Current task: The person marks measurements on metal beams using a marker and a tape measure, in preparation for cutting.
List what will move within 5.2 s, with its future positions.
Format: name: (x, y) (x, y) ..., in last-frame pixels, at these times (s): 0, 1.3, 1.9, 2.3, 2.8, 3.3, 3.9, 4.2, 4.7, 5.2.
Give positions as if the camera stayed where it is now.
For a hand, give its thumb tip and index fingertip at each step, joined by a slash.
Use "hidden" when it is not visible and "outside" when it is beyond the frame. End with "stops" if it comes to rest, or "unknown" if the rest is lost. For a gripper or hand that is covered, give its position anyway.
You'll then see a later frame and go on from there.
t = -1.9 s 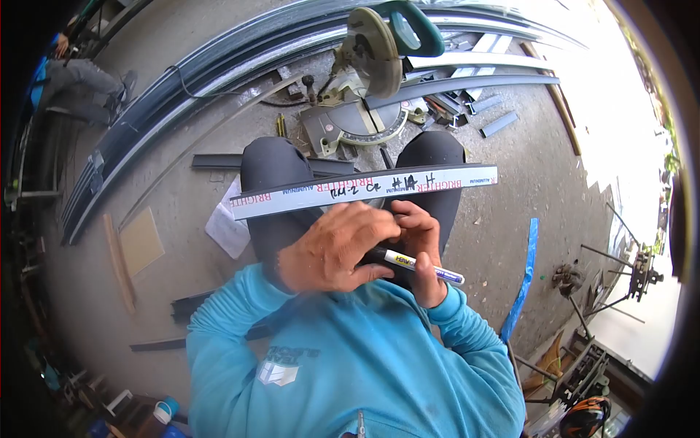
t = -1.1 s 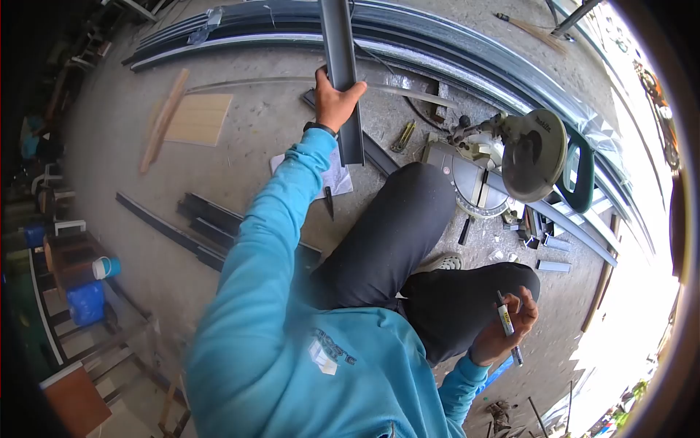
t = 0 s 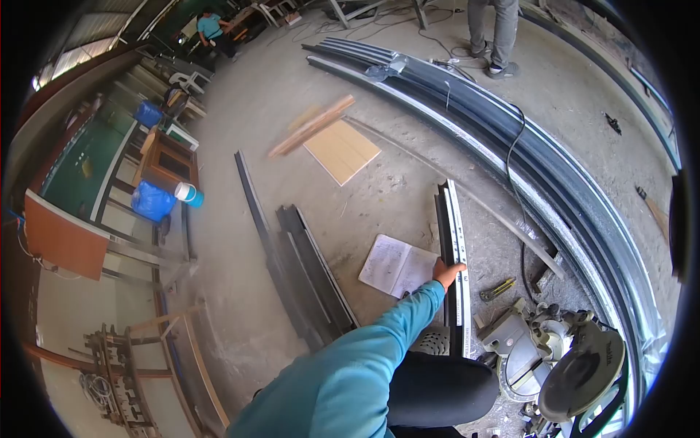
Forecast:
short metal beam with white printed label: (459, 263) (280, 308) (279, 288) stops
short dark metal beam: (445, 246) (271, 314) (270, 288) stops
black pen: (398, 304) (398, 304) (398, 304) (401, 304) (411, 329) stops
left hand: (464, 267)/(459, 259) (277, 298)/(263, 301) (300, 263)/(294, 257) (407, 305)/(399, 291) (418, 316)/(415, 306) (420, 303)/(422, 292) (420, 305)/(423, 299) (382, 277)/(378, 269) (383, 286)/(385, 273) (402, 299)/(402, 273)
right hand: outside outside (479, 426)/(466, 422) (464, 387)/(465, 388) (458, 387)/(460, 390) (460, 387)/(462, 390) (462, 385)/(467, 388) (464, 384)/(469, 387) (469, 381)/(476, 384) (473, 382)/(481, 385)

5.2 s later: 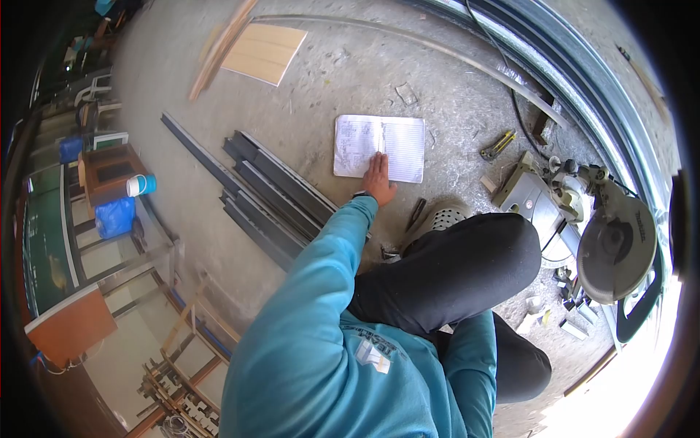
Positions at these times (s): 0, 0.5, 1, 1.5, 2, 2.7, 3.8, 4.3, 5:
black pen: (416, 214) (416, 214) (416, 214) (416, 214) (416, 214) (416, 214) hidden (367, 78) (403, 95)
long grey metal beam: (570, 238) (570, 238) (572, 237) (624, 328) (568, 229) (525, 185) (524, 182) (524, 182) (566, 225)
tape measure with yellow blade: hidden hidden (483, 268) (483, 268) hidden hidden (497, 193) (468, 141) (494, 151)
left hand: (394, 182)/(384, 153) (389, 182)/(377, 150) (418, 202)/(425, 181) (444, 200)/(446, 185) (474, 198)/(483, 184) (440, 131)/(450, 110) (498, 208)/(496, 200) (382, 81)/(379, 82) (471, 148)/(490, 136)
right hand: (502, 257)/(511, 257) (509, 250)/(519, 251) (553, 234)/(570, 236) (557, 222)/(564, 225) (492, 191)/(497, 191) (486, 259)/(495, 257) (498, 220)/(510, 207) (529, 227)/(538, 204) (523, 205)/(530, 185)

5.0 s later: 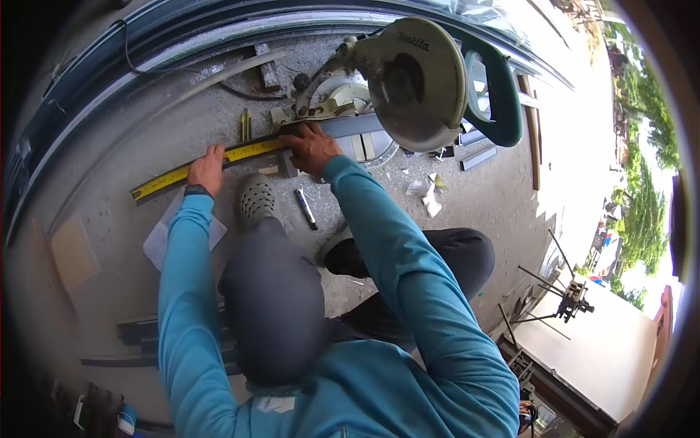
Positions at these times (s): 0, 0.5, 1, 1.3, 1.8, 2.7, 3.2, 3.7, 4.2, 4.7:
black pen: (143, 202) (163, 191) (203, 154) (241, 148) (208, 150) (216, 139) (221, 133) (240, 138) stops
long grey metal beam: (345, 127) (280, 157) stops
tape measure with yellow blade: (230, 155) (203, 173) (225, 164) (248, 156) (221, 168) (180, 187) (178, 193) (195, 187) stops
left hand: (222, 170)/(224, 144) (168, 199)/(161, 179) (199, 132)/(213, 149) (248, 154)/(239, 142) (221, 151)/(213, 149) (247, 163)/(248, 156) (228, 128)/(236, 139) (258, 143)/(254, 142) stops
right hand: (297, 157)/(284, 138) (315, 155)/(301, 138) (315, 156)/(301, 137) (313, 157)/(301, 137) (303, 163)/(288, 145) stops

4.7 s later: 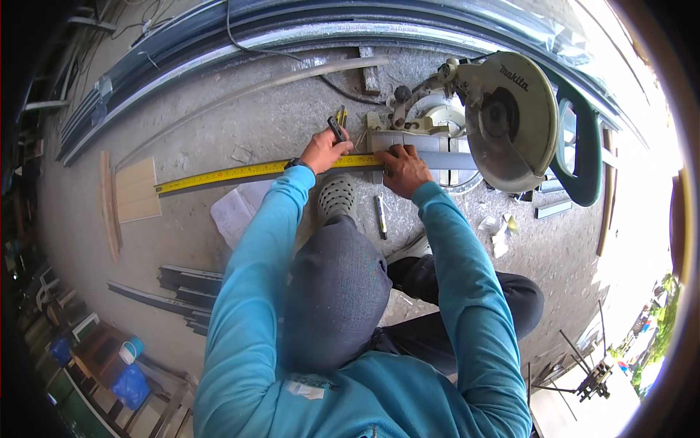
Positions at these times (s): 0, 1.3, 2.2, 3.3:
black pen: (337, 130) (228, 192) (282, 212) hidden
long grey metal beam: (375, 165) (375, 165) (372, 165) (425, 144)
tape measure with yellow blade: (279, 168) (270, 183) (385, 203) (384, 232)
left hand: (350, 145)/(346, 143) (237, 182)/(245, 186) (286, 174)/(276, 148) (392, 139)/(377, 124)
right hand: (388, 175)/(378, 154) (384, 190)/(375, 168) (370, 235)/(372, 206) (575, 173)/(543, 167)

